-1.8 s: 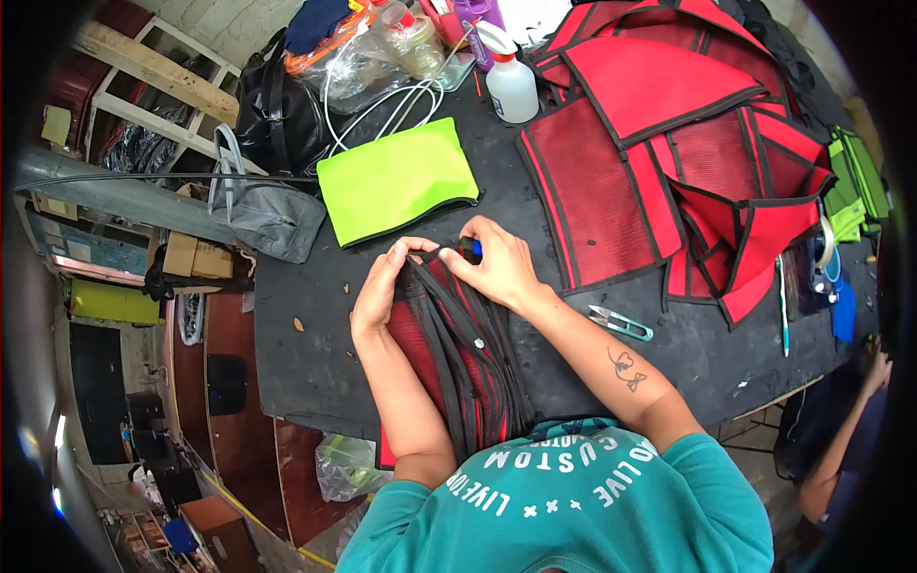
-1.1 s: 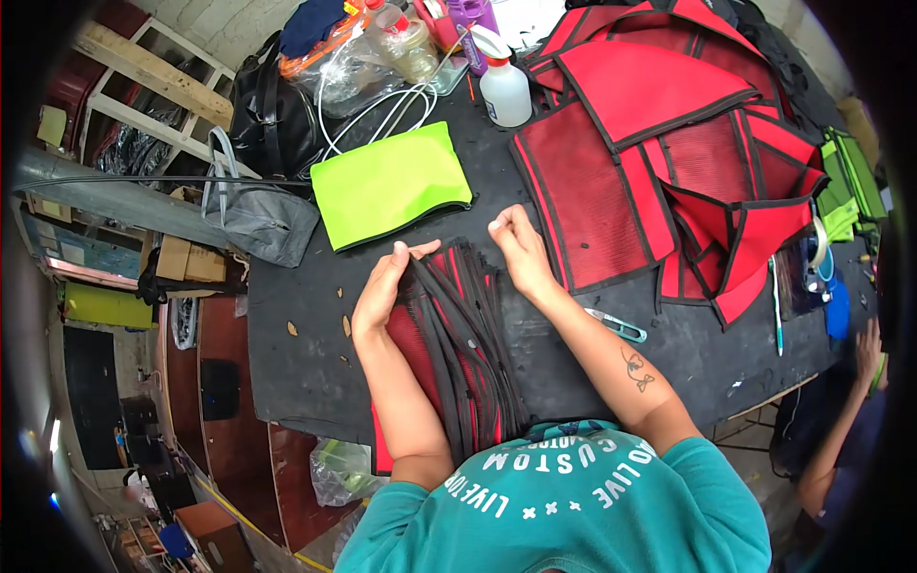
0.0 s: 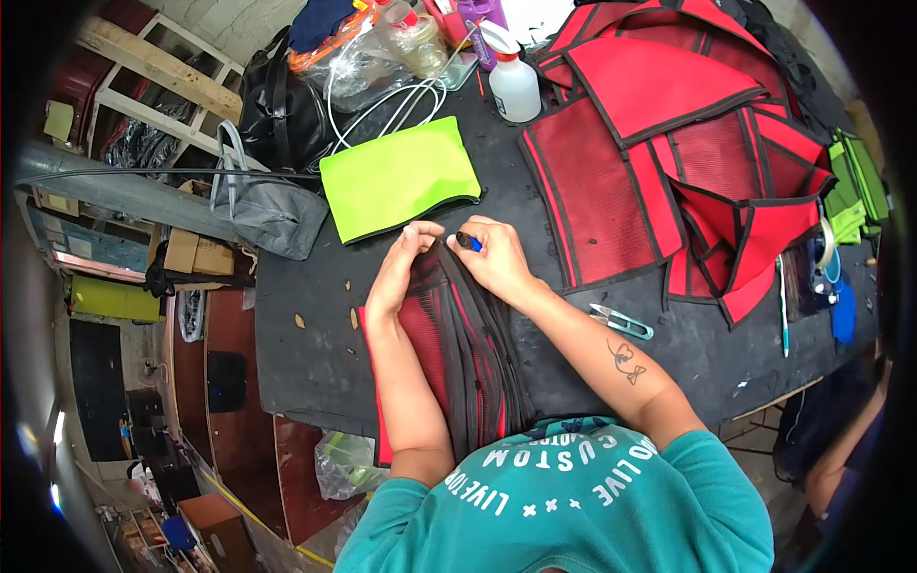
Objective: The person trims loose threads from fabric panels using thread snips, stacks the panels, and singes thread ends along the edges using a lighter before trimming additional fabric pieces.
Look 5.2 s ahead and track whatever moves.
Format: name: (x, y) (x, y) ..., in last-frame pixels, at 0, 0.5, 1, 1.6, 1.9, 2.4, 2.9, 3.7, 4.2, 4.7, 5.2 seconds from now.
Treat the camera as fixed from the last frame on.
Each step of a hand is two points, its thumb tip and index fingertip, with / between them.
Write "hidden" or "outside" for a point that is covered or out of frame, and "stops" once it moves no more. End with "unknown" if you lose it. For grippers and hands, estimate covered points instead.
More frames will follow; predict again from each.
blue lighter: (470, 242) hidden hidden (479, 253) (478, 247) (481, 244) (484, 242) (487, 232) (509, 252) (500, 258) (505, 249)
left hand: (410, 228)/(442, 248) (410, 225)/(453, 244) (417, 228)/(453, 252) (389, 242)/(431, 255) (392, 239)/(435, 255) (393, 230)/(452, 251) (376, 242)/(443, 266) (421, 227)/(452, 246) (392, 231)/(453, 258) (396, 232)/(450, 260) (438, 227)/(455, 261)
right hand: (452, 238)/(470, 245) (506, 221)/(511, 225) (490, 232)/(497, 231) (468, 253)/(480, 227) (463, 250)/(480, 248) (478, 239)/(489, 236) (471, 239)/(486, 220) (464, 230)/(479, 236) (496, 247)/(512, 230) (488, 256)/(502, 235) (483, 248)/(495, 247)

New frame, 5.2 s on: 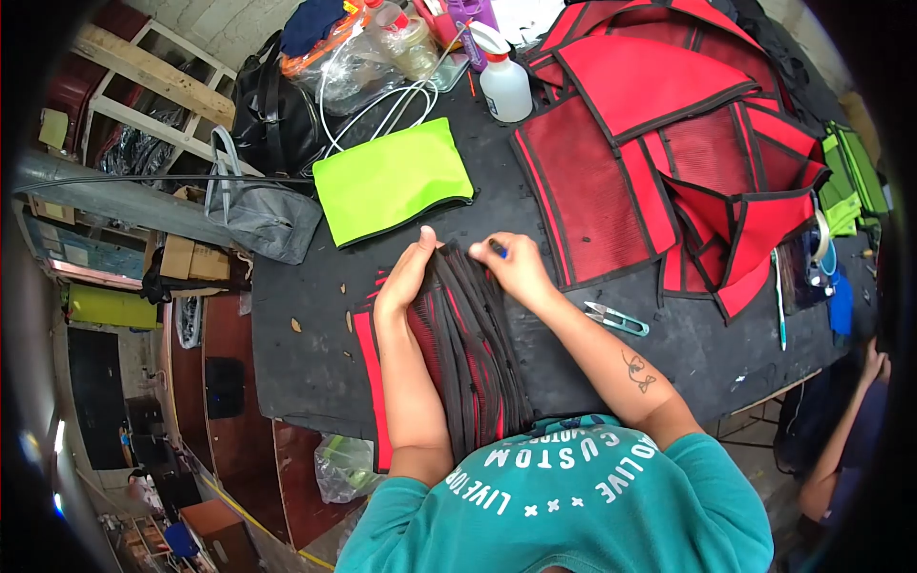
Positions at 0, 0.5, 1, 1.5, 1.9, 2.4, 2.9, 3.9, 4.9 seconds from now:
blue lighter: (499, 249) (517, 273) (507, 273) (504, 264) (523, 279) (508, 259) (504, 273) (505, 279) (482, 280)
left hand: (431, 229)/(449, 262) (429, 228)/(440, 260) (429, 229)/(446, 261) (423, 231)/(449, 263) (414, 235)/(450, 263) (410, 236)/(448, 255) (396, 257)/(445, 270) (384, 273)/(433, 281) (389, 273)/(438, 274)
right hand: (476, 248)/(489, 247) (509, 269)/(524, 247) (501, 274)/(514, 249) (484, 259)/(501, 271) (502, 284)/(505, 271) (490, 267)/(494, 252) (489, 269)/(502, 249) (486, 277)/(502, 262) (466, 274)/(485, 273)

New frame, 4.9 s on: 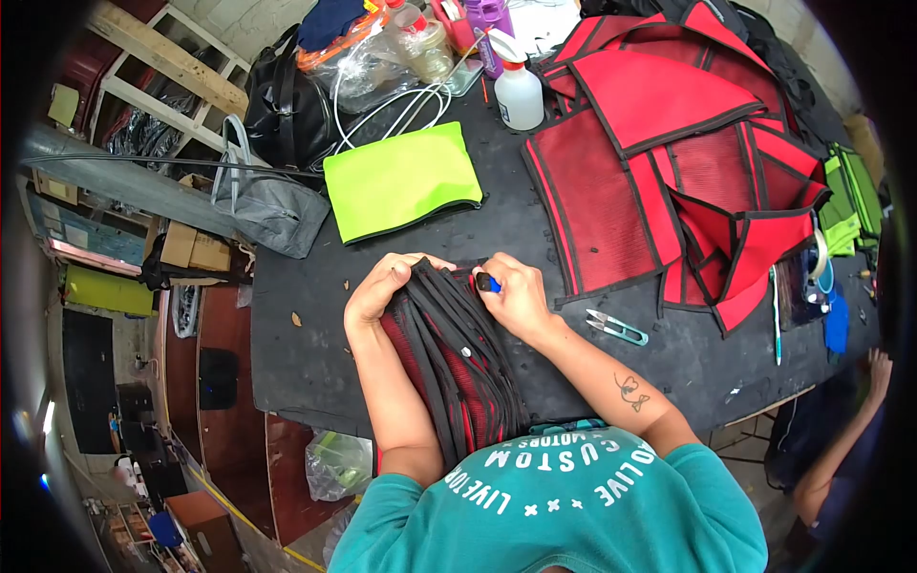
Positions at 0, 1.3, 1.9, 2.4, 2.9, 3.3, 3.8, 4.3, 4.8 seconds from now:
stack of red mesh panels with black trim: (453, 364) (454, 362) (454, 360) (453, 361) (455, 367) (430, 373) (419, 340) (440, 296) (423, 297)
blue lighter: (489, 282) hidden (495, 269) (485, 266) (487, 294) (489, 317) (537, 283) (578, 269) (568, 268)
left hand: (401, 269)/(447, 275) (434, 243)/(459, 263) (418, 264)/(452, 266) (419, 265)/(452, 267) (399, 260)/(445, 259) (354, 339)/(352, 336) (344, 314)/(322, 277) (384, 322)/(348, 239) (397, 301)/(373, 244)
right hand: (474, 276)/(491, 276) (508, 266)/(506, 269) (485, 269)/(501, 251) (469, 262)/(486, 262) (485, 300)/(482, 299) (452, 347)/(479, 295) (492, 331)/(492, 238) (530, 334)/(532, 199) (508, 341)/(509, 194)

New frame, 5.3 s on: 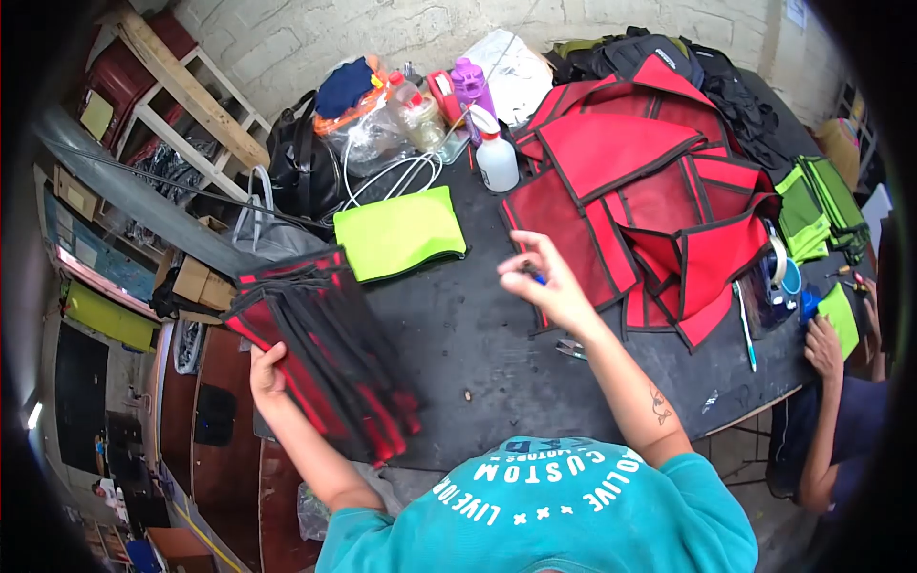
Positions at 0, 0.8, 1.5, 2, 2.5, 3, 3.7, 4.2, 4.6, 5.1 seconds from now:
stack of red mesh panels with black trim: (324, 355) (334, 373) stops
blue lighter: (537, 278) (660, 338) (665, 354) stops
teal thread snips: (572, 348) (572, 348) (638, 357) (624, 323) (683, 222) (688, 230) (664, 230) (650, 240) (666, 239) (687, 237)
red fabric panel with black trim: (612, 150) (612, 150) (588, 203) (538, 189) (560, 195) (564, 195) (563, 191) (587, 184) (597, 175) (591, 139)
left hand: (286, 347)/(273, 319) (408, 254)/(403, 226) (509, 270)/(511, 260) (615, 389)/(622, 361) (586, 419)/(614, 389) (500, 461)/(540, 446) (473, 505)/(508, 557) (284, 552)/outside (352, 420)/(403, 452) (580, 168)/(606, 138)
right hand: (503, 288)/(516, 238) (648, 341)/(663, 327) (644, 359)/(642, 360) (640, 319)/(636, 320) (669, 218)/(689, 201) (676, 222)/(689, 207) (642, 226)/(654, 205) (637, 234)/(650, 207) (660, 235)/(671, 216) (667, 235)/(670, 228)

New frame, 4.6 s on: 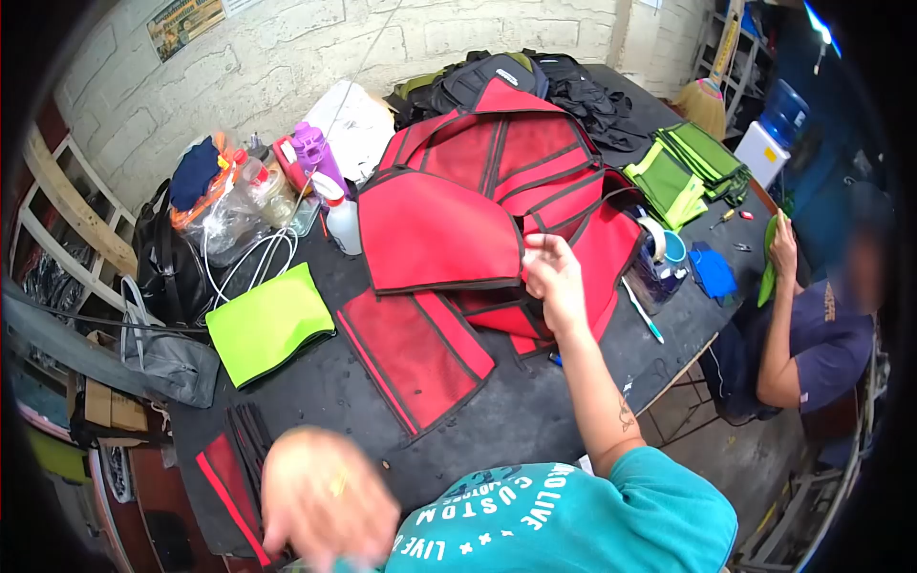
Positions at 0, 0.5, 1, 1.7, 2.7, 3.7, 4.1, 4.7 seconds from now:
teal thread snips: (530, 265) (550, 258) (554, 251) (483, 316) hidden (590, 179) (609, 184) (485, 333)
red fabric panel with black trim: (436, 233) (413, 209) (397, 299) (376, 338) (366, 347) (476, 266) (478, 251) (481, 395)
left hand: (277, 542)/(334, 556) (416, 232)/(436, 194) (430, 392)/(435, 373) (440, 287)/(445, 290) (448, 296)/(448, 294) (415, 247)/(395, 222) (442, 289)/(395, 248) (408, 275)/(405, 269)
right hand: (521, 262)/(529, 240) (529, 260)/(531, 252) (535, 255)/(533, 250) (480, 292)/(467, 311) (474, 299)/(466, 309) (557, 191)/(563, 188) (587, 176)/(581, 158) (504, 316)/(463, 343)

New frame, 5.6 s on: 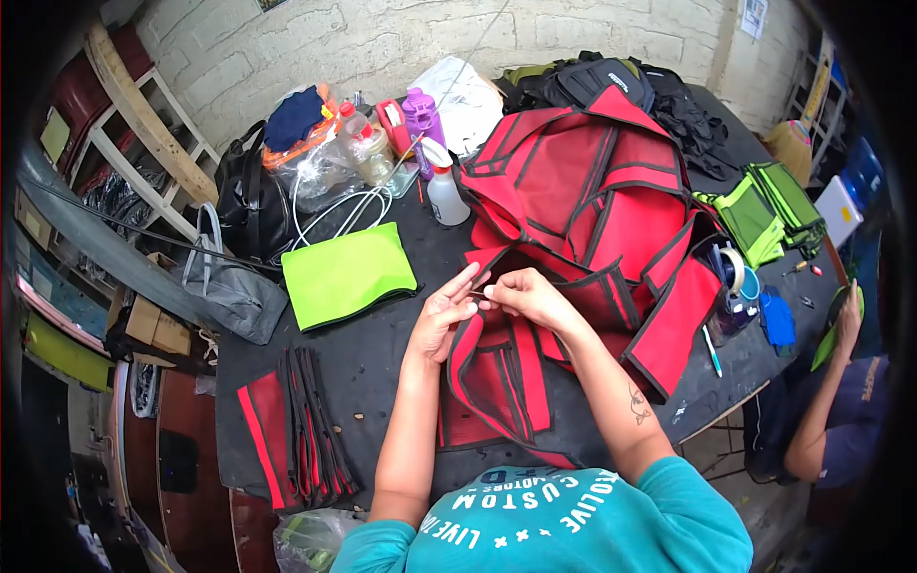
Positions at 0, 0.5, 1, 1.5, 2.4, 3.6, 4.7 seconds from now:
teal thread snips: (481, 294) (504, 287) (531, 280) (514, 299) (581, 286) (663, 222) (632, 296)
red fabric panel with black trim: (480, 387) (436, 357) (484, 367) (488, 373) (442, 322) (564, 260) (521, 301)
left hand: (475, 308)/(477, 267) (397, 270)/(382, 227) (477, 284)/(476, 276) (486, 293)/(488, 287) (329, 249)/(329, 245) (443, 254)/(443, 243) (435, 359)/(435, 332)
right hand: (487, 289)/(495, 306) (452, 320)/(463, 301) (518, 295)/(531, 276) (509, 301)/(517, 293) (568, 281)/(558, 273) (643, 223)/(642, 214) (622, 312)/(608, 303)

